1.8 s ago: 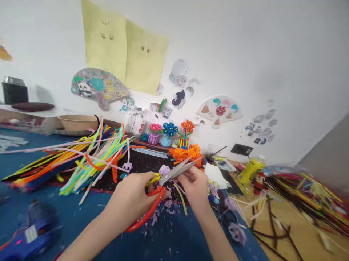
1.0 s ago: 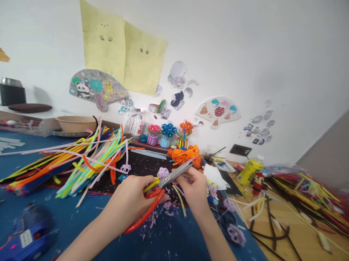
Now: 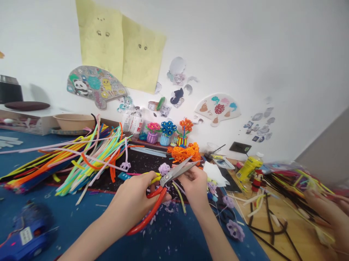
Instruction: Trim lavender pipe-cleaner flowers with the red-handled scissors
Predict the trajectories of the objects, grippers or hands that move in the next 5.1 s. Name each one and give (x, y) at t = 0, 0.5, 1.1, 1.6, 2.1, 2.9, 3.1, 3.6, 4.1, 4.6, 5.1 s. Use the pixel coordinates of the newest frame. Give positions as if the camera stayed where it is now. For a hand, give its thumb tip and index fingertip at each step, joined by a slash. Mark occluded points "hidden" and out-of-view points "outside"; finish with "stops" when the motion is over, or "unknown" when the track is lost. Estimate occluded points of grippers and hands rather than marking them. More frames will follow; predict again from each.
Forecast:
red and yellow handled scissors: (163, 181) (162, 181) (162, 182) (162, 181) (162, 182) (151, 165) (149, 164) (151, 168) (151, 171) (152, 173) (149, 170)
lavender pipe-cleaner flower: (164, 169) (164, 171) (164, 174) (164, 172) (164, 172) (174, 175) (178, 176) (164, 194) (151, 210) (148, 211) (144, 208)
left hand: (166, 195)/(157, 191) (163, 193)/(155, 189) (164, 190)/(151, 191) (162, 191)/(152, 191) (164, 192)/(154, 193) (150, 173)/(141, 175) (150, 171)/(139, 163) (163, 176)/(154, 179) (164, 187)/(158, 182) (164, 190)/(157, 183) (161, 186)/(154, 181)
right hand: (175, 171)/(173, 170) (176, 171)/(172, 169) (176, 170)/(172, 173) (176, 170)/(172, 174) (176, 170)/(172, 171) (183, 163)/(182, 166) (189, 160)/(188, 166) (172, 169)/(175, 178) (164, 175)/(165, 183) (181, 164)/(179, 168) (174, 167)/(168, 172)

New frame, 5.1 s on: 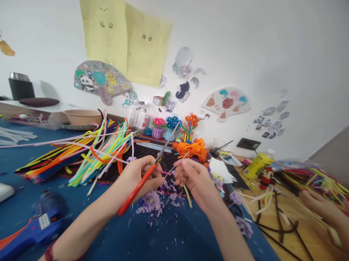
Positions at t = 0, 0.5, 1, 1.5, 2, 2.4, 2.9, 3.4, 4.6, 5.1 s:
red and yellow handled scissors: (155, 164) (156, 165) (160, 162) (174, 182) (168, 179) (167, 181) (166, 181) (160, 173) (123, 150) (129, 152)
lavender pipe-cleaner flower: (151, 201) (148, 205) (165, 169) (171, 156) (165, 161) (165, 166) (166, 166) (174, 170) (159, 226) (198, 172)
left hand: (167, 180)/(160, 175) (169, 184)/(161, 179) (164, 173)/(153, 164) (174, 187)/(164, 185) (168, 187)/(157, 182) (167, 189)/(155, 186) (161, 187)/(156, 184) (163, 182)/(147, 188) (155, 162)/(141, 160) (156, 162)/(145, 165)
right hand: (181, 162)/(175, 166) (164, 181)/(165, 187) (183, 164)/(182, 168) (192, 163)/(190, 162) (187, 168)/(183, 168) (186, 169)/(184, 168) (188, 167)/(185, 167) (191, 163)/(191, 166) (156, 186)/(156, 179) (170, 174)/(170, 177)

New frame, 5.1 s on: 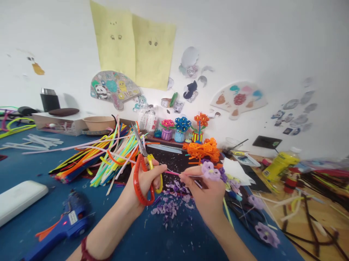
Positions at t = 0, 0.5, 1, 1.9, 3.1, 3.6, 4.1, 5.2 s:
red and yellow handled scissors: (143, 153) (169, 170) (171, 174) (173, 176) (176, 178) (177, 179) (175, 175) (176, 178)
lavender pipe-cleaner flower: (212, 173) (227, 149) (233, 145) (238, 148) (241, 149) stops
left hand: (169, 163)/(158, 166) (172, 181)/(163, 171) (174, 185)/(163, 178) (169, 182)/(164, 182) (181, 192)/(168, 186) (184, 192)/(172, 189) (180, 187)/(163, 187) (181, 192)/(170, 185)
right hand: (183, 175)/(184, 177) (208, 158)/(209, 161) (214, 157)/(215, 161) (219, 157)/(222, 162) (221, 157)/(224, 162) (221, 157)/(224, 160) (222, 156)/(222, 159) (221, 158)/(222, 162)

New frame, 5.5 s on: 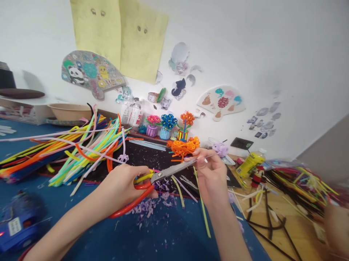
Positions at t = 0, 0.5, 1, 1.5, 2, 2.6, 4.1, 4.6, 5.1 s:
red and yellow handled scissors: (155, 178) (153, 171) (154, 173) stops
left hand: (156, 191)/(146, 188) (153, 184)/(142, 183) (155, 186)/(147, 180) (155, 188)/(149, 178) (156, 191)/(146, 183) (157, 192)/(147, 186) (153, 191)/(147, 186) stops
right hand: (198, 156)/(200, 161) (203, 153)/(203, 157) (203, 153)/(205, 156) (204, 155)/(208, 158) (206, 155)/(208, 159) (207, 154)/(209, 158) (202, 155)/(204, 159) stops

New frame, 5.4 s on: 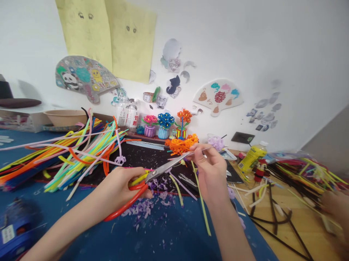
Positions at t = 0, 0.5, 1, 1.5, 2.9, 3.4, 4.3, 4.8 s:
red and yellow handled scissors: (149, 175) (142, 163) (135, 163) (136, 166) (149, 171) stops
lavender pipe-cleaner flower: (215, 143) (218, 145) (203, 146) (184, 150) (215, 157) (214, 157) (219, 158) (224, 158)
left hand: (150, 189)/(142, 190) (143, 175)/(137, 169) (150, 170)/(143, 168) (151, 173)/(143, 172) (146, 177)/(139, 176) (146, 176)/(141, 174) (147, 179)/(138, 179) (147, 180)/(140, 172)
right hand: (197, 148)/(197, 152) (194, 147)/(196, 151) (177, 155)/(180, 160) (161, 163)/(162, 164) (189, 151)/(189, 156) (191, 150)/(190, 155) (195, 149)/(193, 155) (198, 148)/(199, 152)

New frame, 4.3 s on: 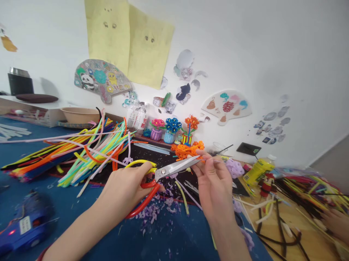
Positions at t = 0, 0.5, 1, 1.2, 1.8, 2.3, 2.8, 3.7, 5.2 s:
red and yellow handled scissors: (159, 174) (158, 173) (159, 175) (159, 175) (159, 176) (159, 178) (159, 176) (147, 169) (145, 163)
lavender pipe-cleaner flower: (235, 168) (241, 169) (241, 167) (240, 167) (240, 168) (239, 167) (237, 166) (236, 175) (214, 184)
left hand: (158, 182)/(148, 181) (157, 184)/(150, 174) (157, 183)/(149, 179) (159, 185)/(148, 179) (159, 184)/(148, 180) (160, 190)/(147, 186) (161, 188)/(147, 187) (143, 173)/(138, 171) (146, 170)/(138, 164)
right hand: (210, 158)/(207, 163) (213, 157)/(213, 161) (212, 159)/(212, 162) (213, 159)/(210, 162) (213, 160)/(210, 163) (213, 160)/(211, 163) (213, 157)/(210, 161) (222, 197)/(231, 202) (175, 178)/(178, 179)

